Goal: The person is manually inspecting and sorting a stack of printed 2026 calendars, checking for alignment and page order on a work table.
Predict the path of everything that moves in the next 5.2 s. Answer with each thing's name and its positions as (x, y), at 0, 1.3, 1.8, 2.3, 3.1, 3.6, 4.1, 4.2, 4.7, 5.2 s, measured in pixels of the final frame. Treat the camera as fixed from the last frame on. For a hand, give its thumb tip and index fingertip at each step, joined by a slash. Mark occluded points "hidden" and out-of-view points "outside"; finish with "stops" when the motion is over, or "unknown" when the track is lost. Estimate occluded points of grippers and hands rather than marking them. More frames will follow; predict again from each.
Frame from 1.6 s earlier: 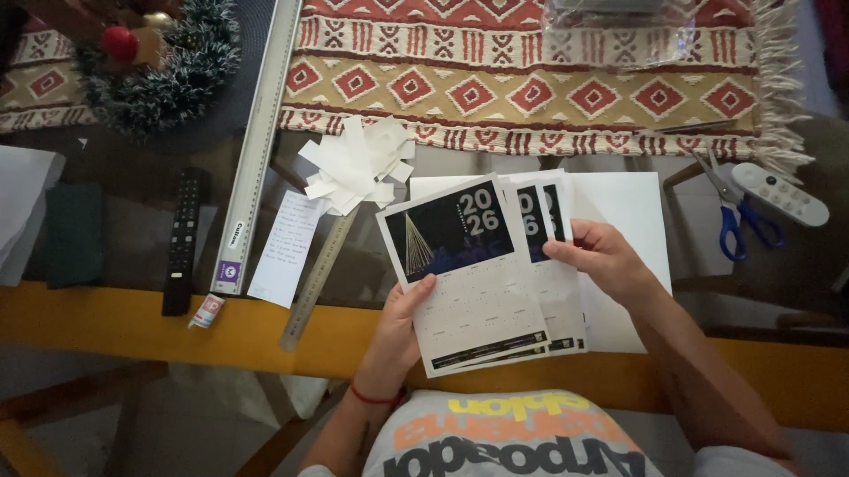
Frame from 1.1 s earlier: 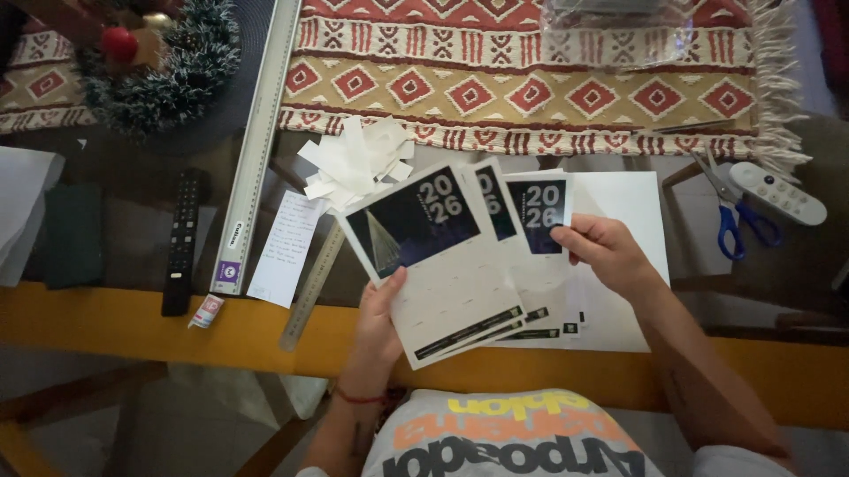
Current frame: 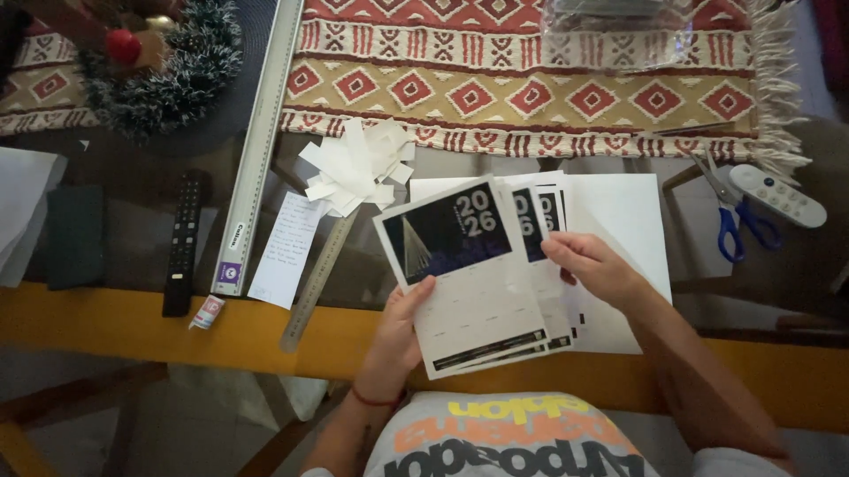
stack of printed 2026 calendars: (462, 276) (428, 265) (475, 281) (462, 274) (419, 264) (423, 264) (436, 268) (446, 271) (478, 281) (444, 268)
left hand: (434, 274)/(440, 269) (401, 262)/(406, 252) (442, 275)/(450, 275) (431, 274)/(435, 273) (393, 263)/(398, 251) (396, 266)/(401, 253) (408, 270)/(414, 259) (417, 274)/(422, 267) (447, 279)/(453, 273) (419, 269)/(424, 263)
right hand: (542, 241)/(534, 264) (554, 238)/(573, 248) (538, 245)/(530, 273) (548, 238)/(554, 262) (560, 235)/(561, 249) (561, 232)/(565, 246) (558, 235)/(571, 245) (549, 240)/(554, 246) (539, 252)/(526, 269) (553, 229)/(546, 251)

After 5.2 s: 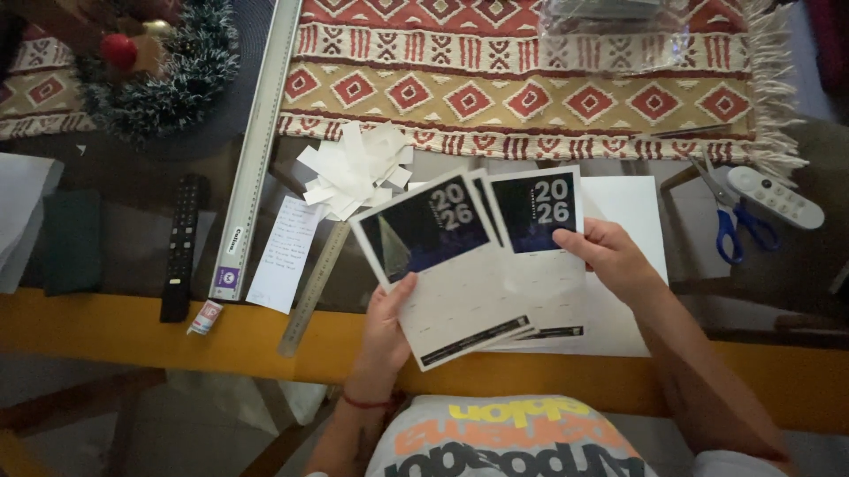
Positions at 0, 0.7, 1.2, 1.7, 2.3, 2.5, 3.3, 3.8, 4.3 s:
stack of printed 2026 calendars: (443, 270) (440, 271) (474, 286) (474, 283) (446, 272) (443, 270) (418, 266) (422, 269) (425, 272)
left hand: (418, 271)/(423, 266) (410, 273)/(416, 263) (446, 284)/(453, 281) (442, 281)/(452, 274) (422, 274)/(429, 265) (414, 274)/(422, 265) (390, 265)/(395, 251) (391, 268)/(400, 250) (395, 272)/(404, 255)
right hand: (552, 231)/(545, 252) (551, 241)/(578, 229) (534, 252)/(529, 274) (537, 248)/(544, 273) (548, 236)/(560, 266) (548, 233)/(568, 265) (555, 221)/(565, 254) (559, 227)/(579, 250) (560, 227)/(580, 247)

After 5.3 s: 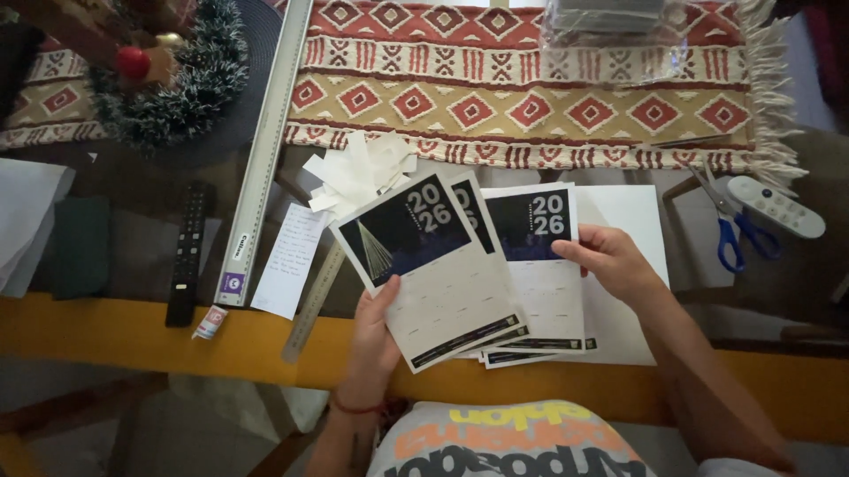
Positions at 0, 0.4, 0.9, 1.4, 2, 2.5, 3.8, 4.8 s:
stack of printed 2026 calendars: (430, 272) (429, 272) (447, 279) (464, 285) (473, 290) (452, 278) (468, 283) (417, 267)
left hand: (400, 271)/(407, 261) (400, 274)/(408, 257) (418, 281)/(426, 274) (436, 285)/(444, 279) (444, 287)/(452, 281) (425, 281)/(432, 276) (440, 284)/(447, 281) (394, 266)/(398, 259)
right hand: (556, 244)/(553, 259) (557, 247)/(571, 258) (553, 242)/(557, 237) (546, 256)/(524, 263) (547, 260)/(541, 274) (557, 246)/(557, 265) (538, 264)/(537, 283) (541, 251)/(549, 273)

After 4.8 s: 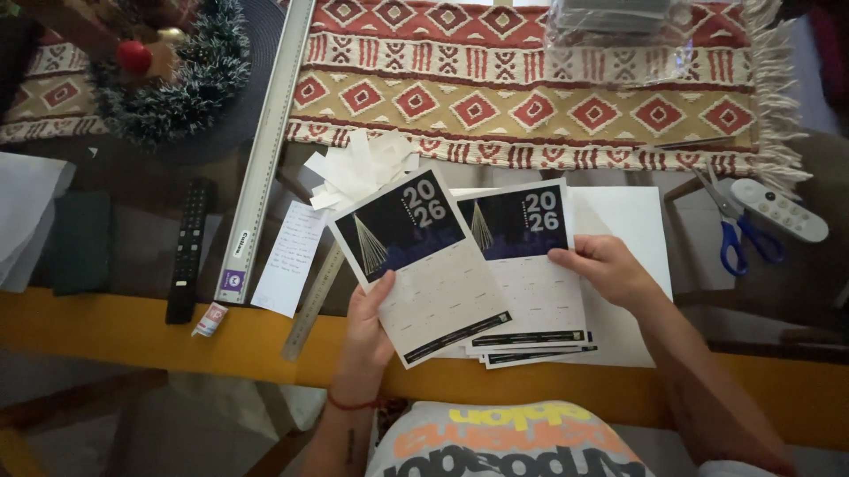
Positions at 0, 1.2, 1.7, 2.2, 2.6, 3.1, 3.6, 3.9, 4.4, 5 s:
stack of printed 2026 calendars: (419, 266) (512, 276) (518, 282) (514, 281) (515, 280) (509, 307) stops
clear plastic bag of printed sheets: (618, 40) (618, 40) (618, 40) (618, 40) (618, 40) (618, 40) (618, 40) (618, 40) (617, 17) (610, 41)
large white paper sheet: (589, 276) (589, 276) (589, 276) (589, 276) (589, 276) (572, 295) (577, 311) stops
left hand: (396, 265)/(401, 258) (446, 281)/(443, 251) (466, 286)/(453, 243) (469, 261)/(456, 221) (479, 227)/(473, 189) (481, 242)/(480, 209) (479, 260)/(479, 224) (489, 256)/(487, 214) (519, 212)/(518, 175) (519, 213)/(518, 175)
right hand: (544, 252)/(552, 274) (558, 258)/(568, 273) (568, 243)/(572, 220) (570, 238)/(574, 210) (531, 221)/(540, 184) (523, 245)/(532, 208) (529, 255)/(533, 215) (593, 105)/(596, 88) (617, 41)/(615, 47) outside/(637, 19)

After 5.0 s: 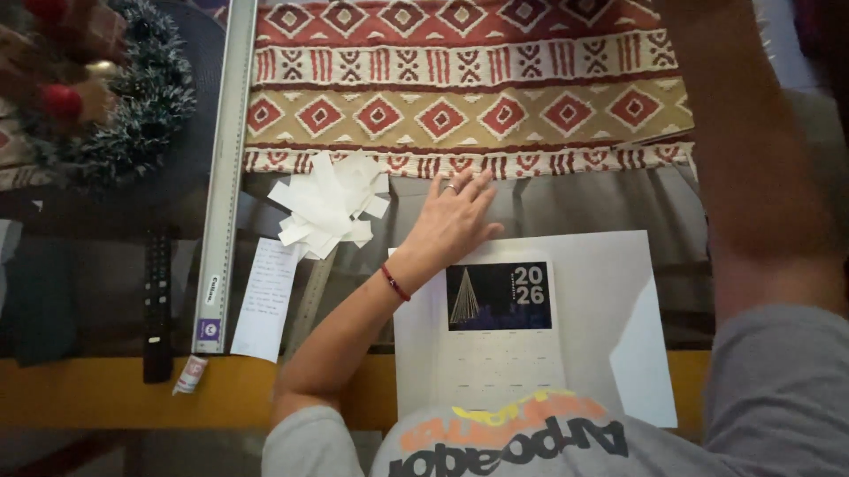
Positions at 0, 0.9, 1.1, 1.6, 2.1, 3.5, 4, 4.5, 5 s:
thick stack of printed 2026 calendars: hidden (549, 88) (549, 88) (541, 72) (542, 68) (545, 67) (546, 105) (580, 229) hidden
clear plastic bag of printed sheets: (574, 63) (561, 132) (555, 124) (544, 93) (550, 83) (548, 89) (538, 104) (557, 197) (557, 197)
left hand: (499, 231)/(494, 191) (541, 208)/(540, 179) (524, 202)/(538, 155) (511, 206)/(543, 166) (520, 202)/(555, 161) (553, 214)/(556, 163) (543, 226)/(550, 189) (511, 295)/(515, 243) (490, 410)/(483, 335)
right hand: outside/(603, 23) (551, 211)/(547, 195) (532, 215)/(530, 201) (540, 139)/(541, 105) (529, 117)/(534, 59) (548, 107)/(556, 81) (522, 162)/(532, 137) (605, 260)/(584, 234) unknown

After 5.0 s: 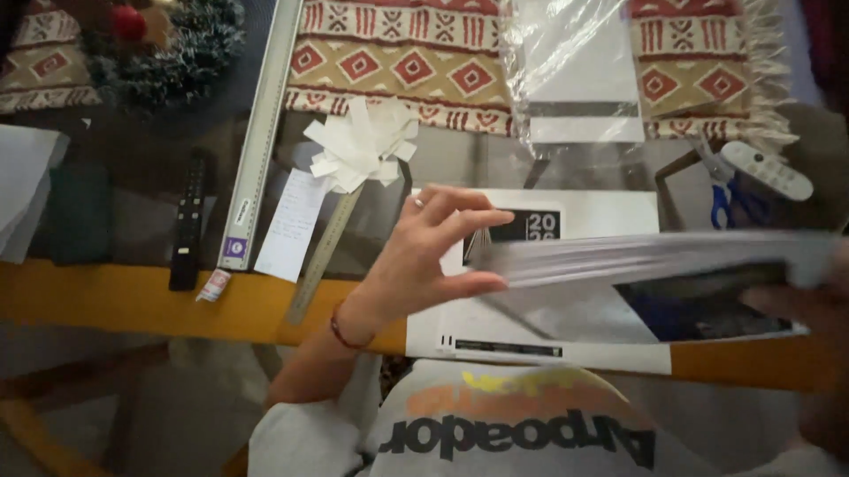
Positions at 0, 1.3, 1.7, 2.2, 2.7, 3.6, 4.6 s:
thick stack of printed 2026 calendars: hidden (459, 268) (422, 252) (417, 250) (418, 252) (421, 251) (456, 290)
clear plastic bag of printed sheets: (573, 77) (573, 77) (573, 77) (573, 77) (547, 44) (547, 14) hidden
large white paper sheet: (577, 272) (577, 272) (568, 272) (566, 255) stops
left hand: (507, 288)/(508, 218) (432, 278)/(436, 266) (393, 270)/(396, 260) (388, 268)/(388, 252) (388, 267)/(393, 257) (391, 265)/(395, 247) (430, 291)/(431, 277)

